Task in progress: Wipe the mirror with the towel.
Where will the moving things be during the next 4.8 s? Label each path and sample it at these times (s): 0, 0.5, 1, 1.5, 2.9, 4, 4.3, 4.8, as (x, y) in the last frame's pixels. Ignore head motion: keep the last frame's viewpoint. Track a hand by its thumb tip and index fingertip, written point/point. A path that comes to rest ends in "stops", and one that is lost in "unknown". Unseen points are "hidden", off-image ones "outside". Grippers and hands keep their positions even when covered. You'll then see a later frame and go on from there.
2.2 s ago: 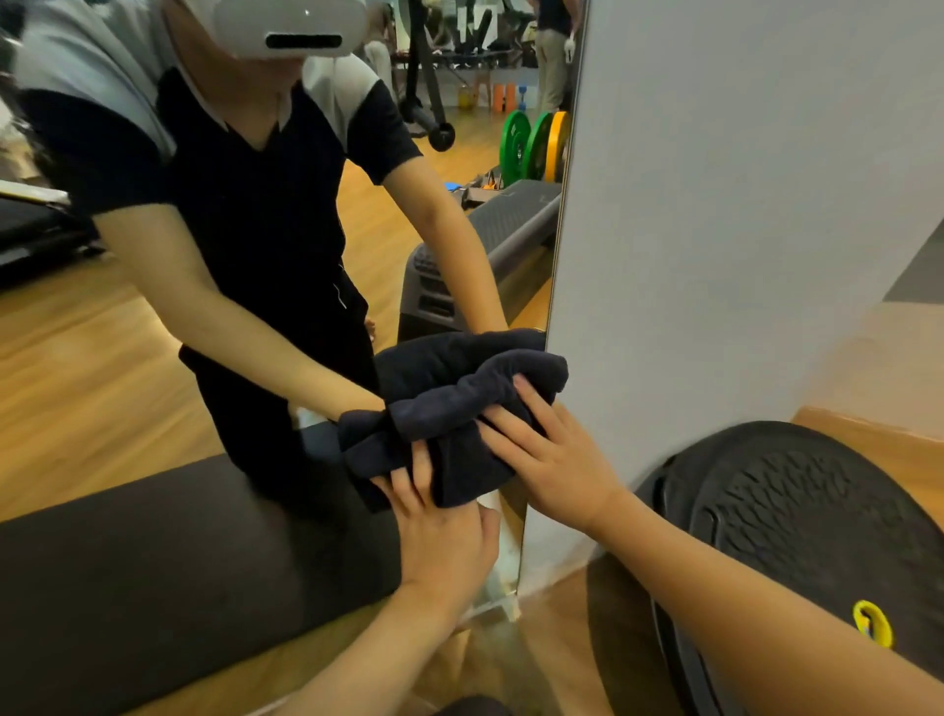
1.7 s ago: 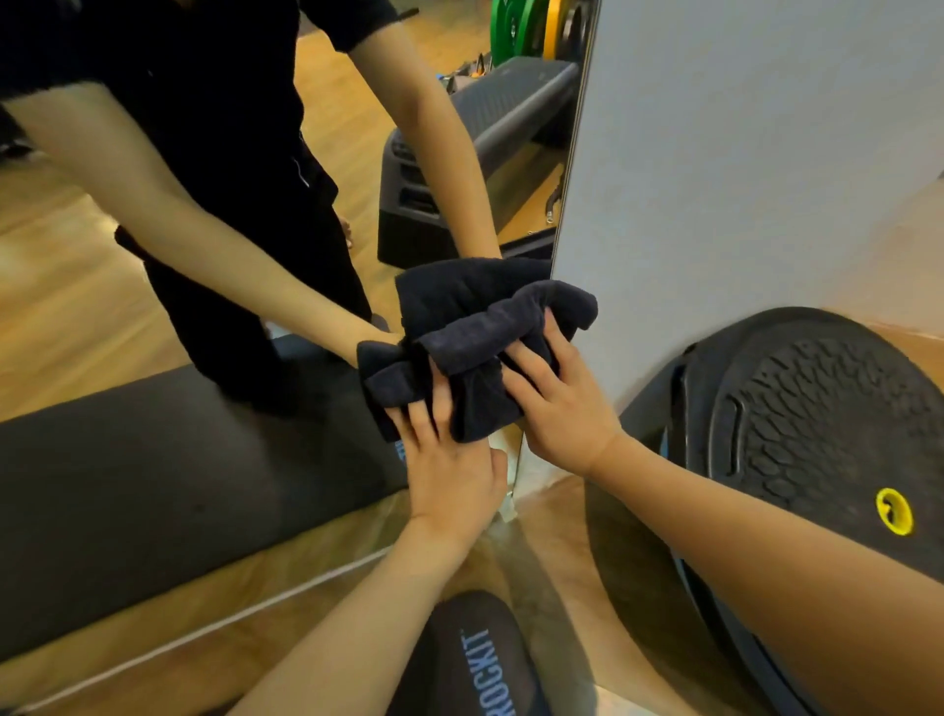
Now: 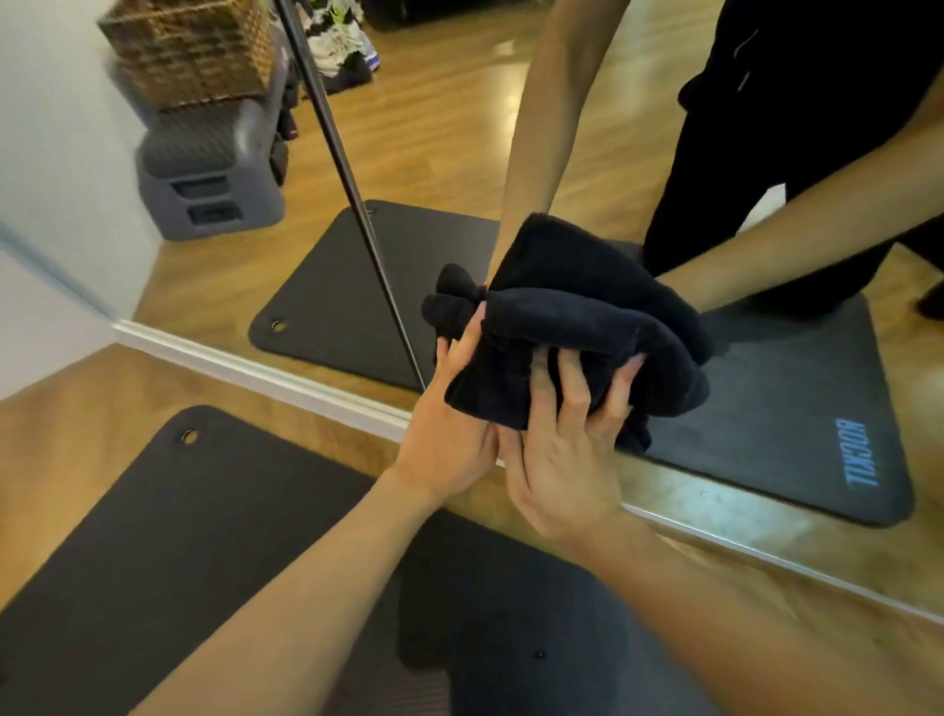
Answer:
dark navy towel: (553, 351) (472, 356) (539, 410) (802, 493) outside (665, 517) (554, 481) (507, 467)
left hand: (519, 385)/(494, 313) (467, 420)/(448, 362) (556, 486)/(539, 426) (860, 600)/(816, 526) outside (626, 560)/(641, 502) (526, 528)/(522, 486) (471, 507)/(478, 482)
right hand: (515, 412)/(558, 346) (467, 426)/(473, 362) (573, 469)/(561, 408) (866, 567)/(872, 502) outside (630, 581)/(643, 521) (538, 531)/(534, 476) (506, 515)/(497, 481)

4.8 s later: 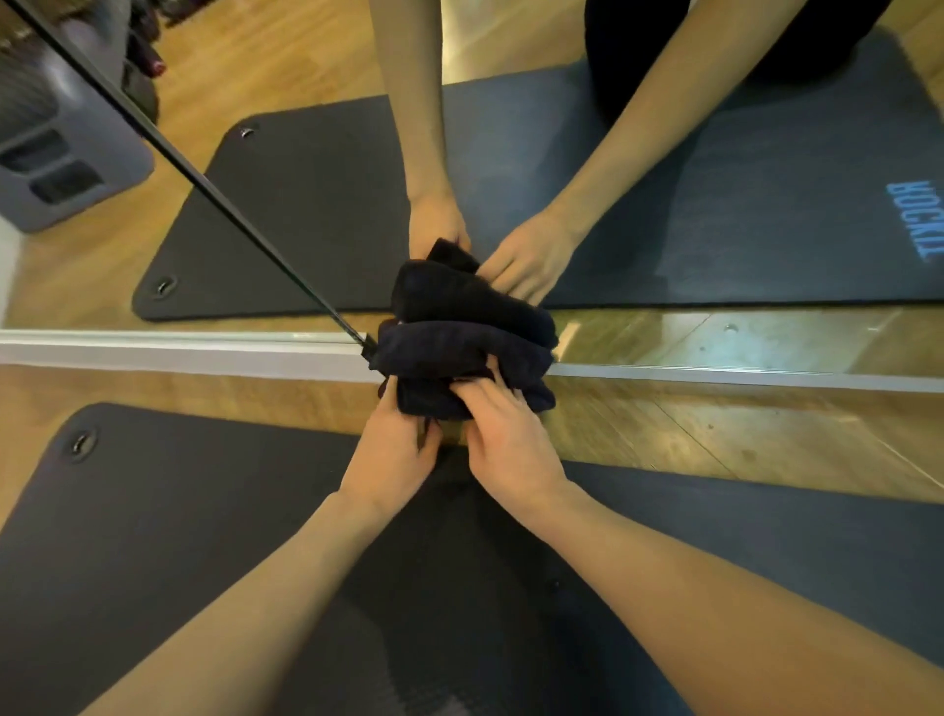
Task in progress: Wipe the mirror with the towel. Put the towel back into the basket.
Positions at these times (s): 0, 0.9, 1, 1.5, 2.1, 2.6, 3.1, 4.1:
dark navy towel: (460, 362) (601, 401) (717, 400) hidden hidden hidden hidden hidden
left hand: (428, 426)/(429, 393) (569, 381)/(580, 356) (666, 375)/(673, 347) unknown
right hand: (472, 422)/(449, 382) (654, 379)/(639, 349) (766, 380)/(737, 343) unknown

